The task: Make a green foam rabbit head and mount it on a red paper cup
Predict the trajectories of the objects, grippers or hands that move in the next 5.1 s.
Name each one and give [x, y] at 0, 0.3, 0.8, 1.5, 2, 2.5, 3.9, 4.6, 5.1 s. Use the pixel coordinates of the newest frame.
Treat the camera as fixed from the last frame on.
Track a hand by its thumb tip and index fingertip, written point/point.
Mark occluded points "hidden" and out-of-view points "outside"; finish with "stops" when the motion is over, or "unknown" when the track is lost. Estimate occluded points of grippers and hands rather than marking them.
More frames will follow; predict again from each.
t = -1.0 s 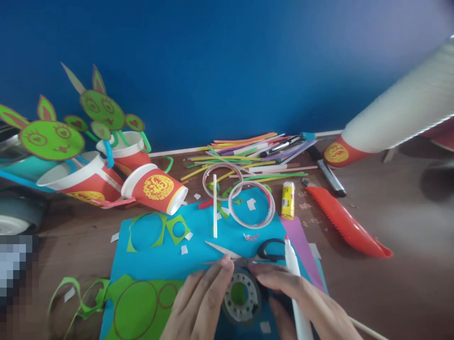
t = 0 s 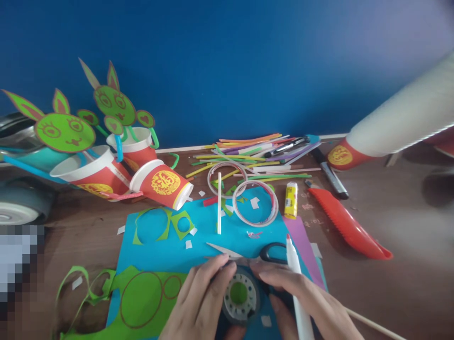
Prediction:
clear tape roll: [240, 294] [240, 294] [239, 295] [239, 297] [237, 305] [238, 296] [240, 295] [227, 294] [77, 262]
white marker with red tip: [299, 293] [299, 293] [301, 306] outside outside [279, 323] [288, 292] [295, 303] [290, 286]
right hand: [273, 298]/[257, 274] [275, 302]/[256, 276] [282, 307]/[262, 278] [285, 331]/[270, 323] [257, 333]/outside [251, 305]/[261, 330] [267, 280]/[271, 294] [274, 298]/[260, 277] [281, 295]/[259, 270]

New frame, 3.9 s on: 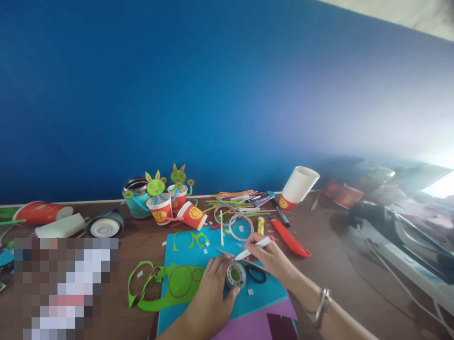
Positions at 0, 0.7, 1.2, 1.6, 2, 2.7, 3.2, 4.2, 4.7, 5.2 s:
clear tape roll: [236, 275] [230, 264] [181, 233] [166, 253] [172, 255] stops
white marker with red tip: [253, 249] [259, 263] [258, 262] [230, 281] [238, 264] [244, 279] [238, 268] [227, 249] [224, 257] [223, 257]
green foam sheet with drawn circles: [184, 281] [184, 281] [184, 281] [186, 281] [197, 275] [201, 273] [220, 273] [221, 282] stops
left hand: [230, 288]/[236, 262] [230, 269]/[230, 255] [176, 241]/[180, 229] [165, 264]/[162, 246] [171, 262]/[170, 246] [203, 333]/[206, 296] [216, 323]/[220, 289] [217, 318]/[224, 295] stops
right hand: [245, 245]/[247, 253] [250, 263]/[244, 256] [256, 270]/[244, 254] [237, 292]/[215, 276] [253, 278]/[226, 260] [255, 285]/[232, 275] unknown

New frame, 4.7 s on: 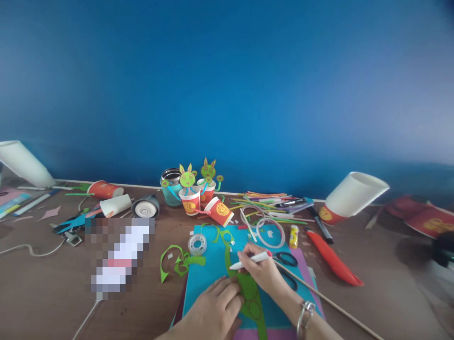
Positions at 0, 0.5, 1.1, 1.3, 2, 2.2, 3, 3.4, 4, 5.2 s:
right hand: [238, 252]/[245, 265] [238, 253]/[244, 265] [236, 251]/[241, 263] [237, 249]/[240, 261] [237, 247]/[240, 257] [238, 247]/[241, 257] [241, 252]/[247, 262] [242, 254]/[248, 264] [241, 253]/[247, 264] [240, 251]/[245, 261]

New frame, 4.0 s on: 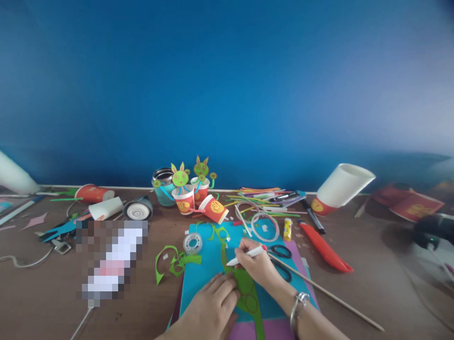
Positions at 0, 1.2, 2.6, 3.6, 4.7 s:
white marker with red tip: [247, 256] [246, 254] [246, 254] [245, 255] [262, 249]
right hand: [236, 249]/[242, 259] [235, 247]/[240, 257] [236, 247]/[241, 257] [235, 247]/[241, 258] [253, 234]/[255, 248]

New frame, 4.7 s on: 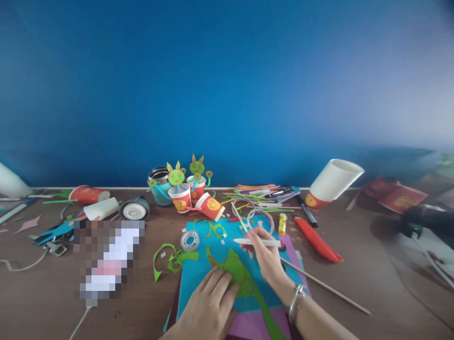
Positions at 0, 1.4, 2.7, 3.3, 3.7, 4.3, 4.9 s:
white marker with red tip: [257, 243] [250, 251] [247, 259] [244, 258] [242, 257] [244, 255] [248, 256]
left hand: [230, 303]/[240, 285] [249, 331]/[244, 295] outside/[249, 304] [256, 339]/[249, 304] outside/[250, 304] [251, 321]/[249, 303] [251, 322]/[249, 304]
right hand: [248, 229]/[250, 242] [236, 242]/[240, 253] [236, 253]/[249, 262] [231, 252]/[241, 262] [229, 250]/[238, 261] [231, 249]/[238, 260] [236, 252]/[245, 260]

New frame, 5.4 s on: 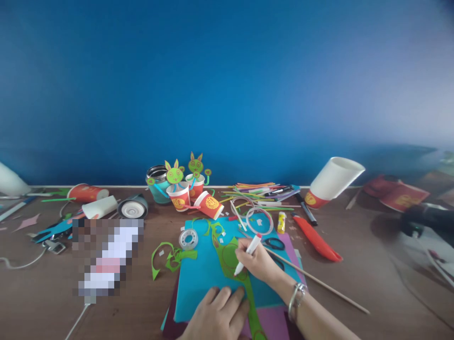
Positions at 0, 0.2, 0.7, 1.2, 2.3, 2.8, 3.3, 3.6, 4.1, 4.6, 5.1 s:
left hand: [256, 337]/[247, 301] [255, 337]/[247, 302] [255, 336]/[247, 301] [254, 337]/[248, 301] [254, 335]/[248, 301] [255, 333]/[248, 301] [253, 333]/[247, 301] [254, 335]/[248, 301] [248, 333]/[249, 301] stops

